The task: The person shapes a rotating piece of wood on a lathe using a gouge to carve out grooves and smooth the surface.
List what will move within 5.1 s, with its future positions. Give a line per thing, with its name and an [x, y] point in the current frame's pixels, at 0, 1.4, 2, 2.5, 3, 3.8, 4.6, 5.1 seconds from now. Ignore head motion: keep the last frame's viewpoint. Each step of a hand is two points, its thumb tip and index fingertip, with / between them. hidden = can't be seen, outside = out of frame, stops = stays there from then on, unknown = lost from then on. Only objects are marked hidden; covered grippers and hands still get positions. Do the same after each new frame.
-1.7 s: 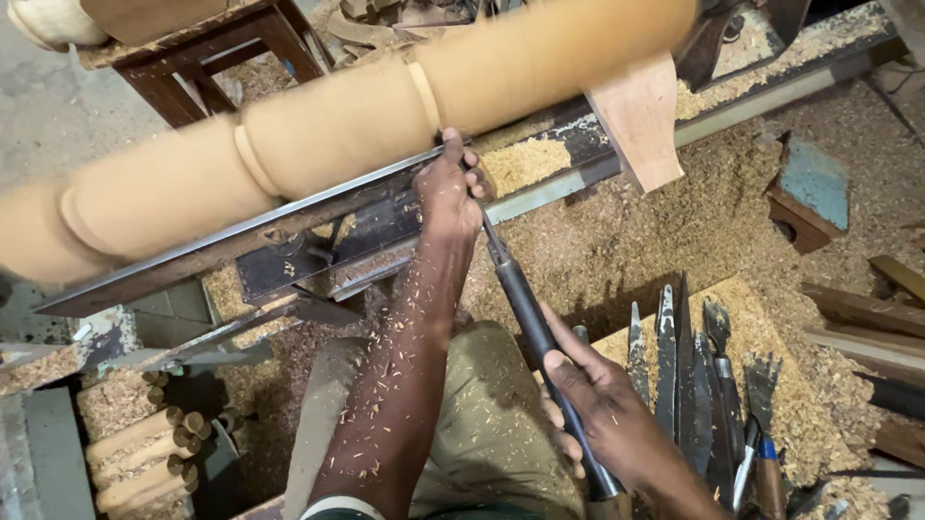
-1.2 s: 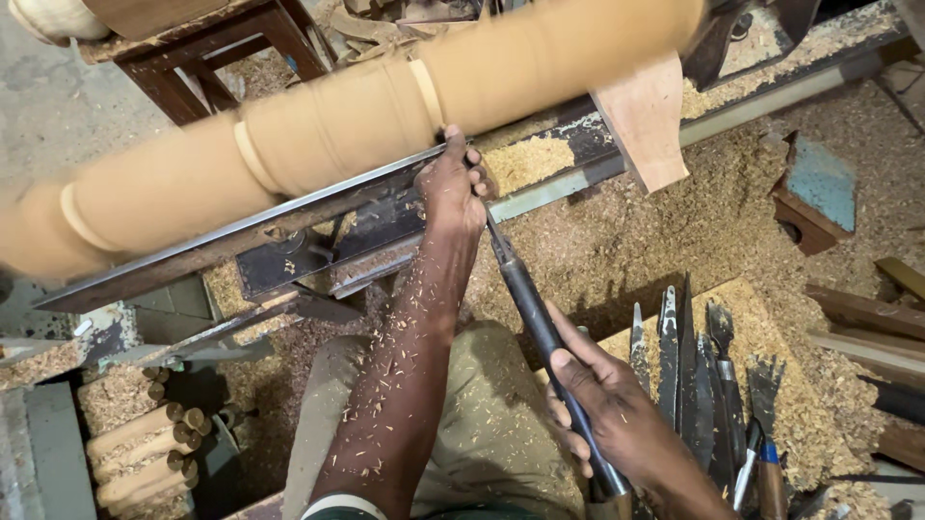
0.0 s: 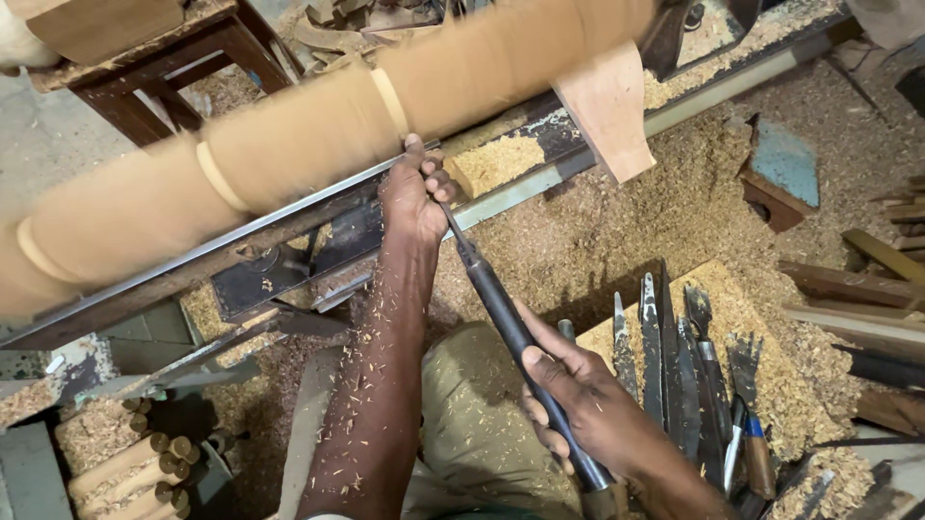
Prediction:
dark-handled narrow turning chisel: [504, 312] [506, 306] [545, 403] outside [447, 492] stops
long round steel gouge: [567, 331] [567, 331] [567, 331] [567, 331] outside [381, 476] [262, 463] [295, 452]
left hand: [411, 135]/[420, 146] [415, 135]/[433, 150] [453, 357]/[438, 354] [302, 495]/[308, 475] outside/[327, 510] [303, 357]/[360, 352] [153, 293]/[231, 315] [192, 281]/[265, 303]
right hand: [526, 361]/[513, 302] [528, 352]/[518, 297] [585, 433]/[598, 453] outside outside/[564, 516] outside/[412, 454] outside/[306, 464] [323, 518]/[327, 457]

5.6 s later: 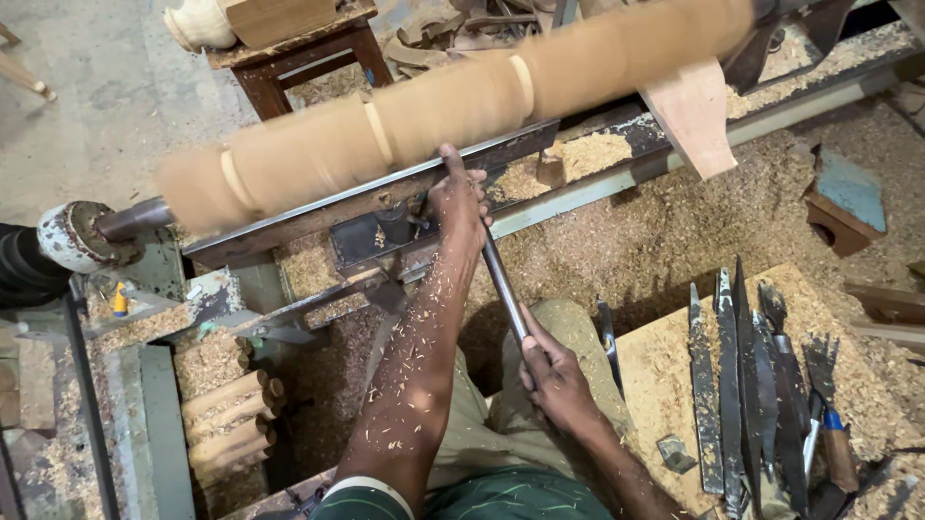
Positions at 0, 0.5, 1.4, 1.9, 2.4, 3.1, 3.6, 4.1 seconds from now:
long round steel gouge: [504, 292] [519, 287] [554, 276] [564, 272] [537, 283] [505, 293] [494, 295] [565, 346]
left hand: [445, 146]/[480, 181] [466, 139]/[500, 175] [522, 124]/[547, 164] [522, 124]/[549, 161] [468, 145]/[503, 175] [422, 164]/[462, 188] [405, 168]/[446, 194] [491, 231]/[516, 252]
right hand: [523, 345]/[520, 307] [538, 339]/[537, 301] [581, 325]/[582, 288] [588, 321]/[589, 283] [562, 338]/[560, 295] [529, 349]/[524, 309] [519, 354]/[513, 311] [609, 390]/[590, 365]

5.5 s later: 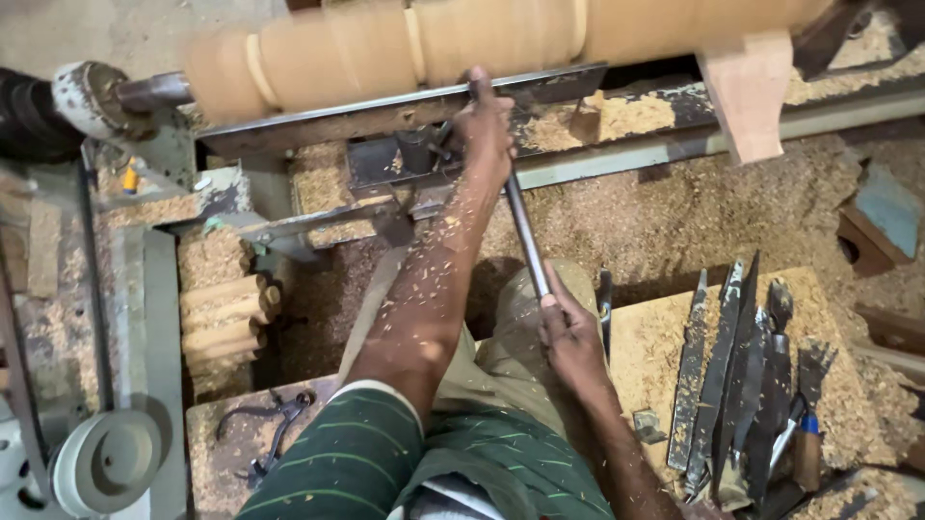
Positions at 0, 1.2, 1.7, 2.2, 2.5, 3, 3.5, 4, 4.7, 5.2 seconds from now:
long round steel gouge: [529, 246] [519, 237] [501, 239] [509, 241] [520, 241] [542, 238] [560, 236] [578, 233] [576, 233] [536, 236]
left hand: [479, 71]/[507, 111] [452, 66]/[487, 103] [422, 70]/[463, 107] [444, 64]/[482, 104] [464, 62]/[499, 104] [499, 57]/[526, 103] [527, 51]/[548, 100] [552, 49]/[577, 96] [518, 51]/[550, 93] [469, 59]/[505, 100]
right hand: [542, 303]/[548, 265] [537, 303]/[541, 260] [517, 302]/[519, 260] [523, 303]/[528, 263] [531, 304]/[538, 264] [549, 302]/[557, 265] [568, 297]/[576, 261] [583, 300]/[593, 263] [589, 296]/[595, 253] [553, 301]/[559, 259]

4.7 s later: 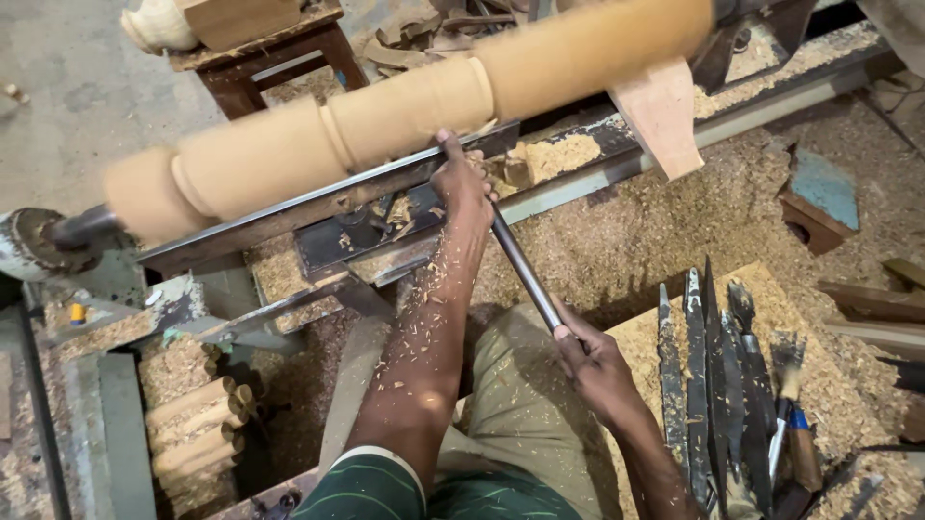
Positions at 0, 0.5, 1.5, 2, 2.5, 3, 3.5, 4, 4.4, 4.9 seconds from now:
long round steel gouge: [530, 282] [495, 291] [531, 276] [551, 274] [520, 266] [489, 284] [500, 290] [515, 286] [529, 283] [517, 283]
left hand: [443, 130]/[481, 158] [399, 145]/[441, 172] [461, 122]/[494, 154] [482, 112]/[510, 149] [436, 125]/[466, 160] [397, 137]/[433, 170] [421, 136]/[453, 167] [441, 130]/[474, 161] [459, 129]/[489, 156] [424, 136]/[455, 170]
right hand: [555, 340]/[552, 297] [523, 351]/[520, 309] [555, 340]/[555, 301] [571, 325]/[570, 293] [549, 322]/[545, 291] [523, 342]/[518, 311] [525, 347]/[525, 311] [540, 345]/[538, 310] [551, 341]/[550, 306] [547, 341]/[545, 302]

